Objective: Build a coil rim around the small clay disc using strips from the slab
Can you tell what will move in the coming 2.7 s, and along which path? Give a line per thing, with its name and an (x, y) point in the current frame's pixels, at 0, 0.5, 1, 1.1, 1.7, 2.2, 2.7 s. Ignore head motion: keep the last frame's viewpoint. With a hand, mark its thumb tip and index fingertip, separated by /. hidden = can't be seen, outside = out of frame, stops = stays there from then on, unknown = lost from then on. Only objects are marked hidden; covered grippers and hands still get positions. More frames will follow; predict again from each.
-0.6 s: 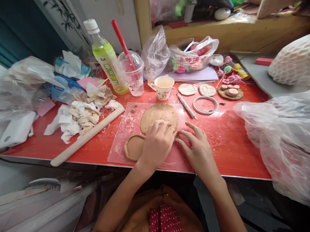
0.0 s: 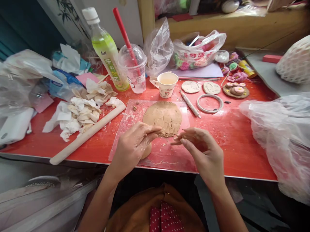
brown clay strip: (168, 135) (168, 114) (160, 115) (160, 115) (158, 112) (163, 109) (161, 116)
left hand: (156, 135)/(161, 129) (159, 113)/(167, 107) (156, 115)/(163, 113) (156, 117)/(162, 114) (153, 112)/(152, 107) (158, 117)/(163, 114) (159, 119)/(163, 113)
right hand: (183, 139)/(184, 133) (164, 108)/(159, 101) (160, 119)/(158, 117) (161, 118)/(158, 119) (160, 119)/(154, 117) (164, 111)/(158, 111) (159, 118)/(158, 127)

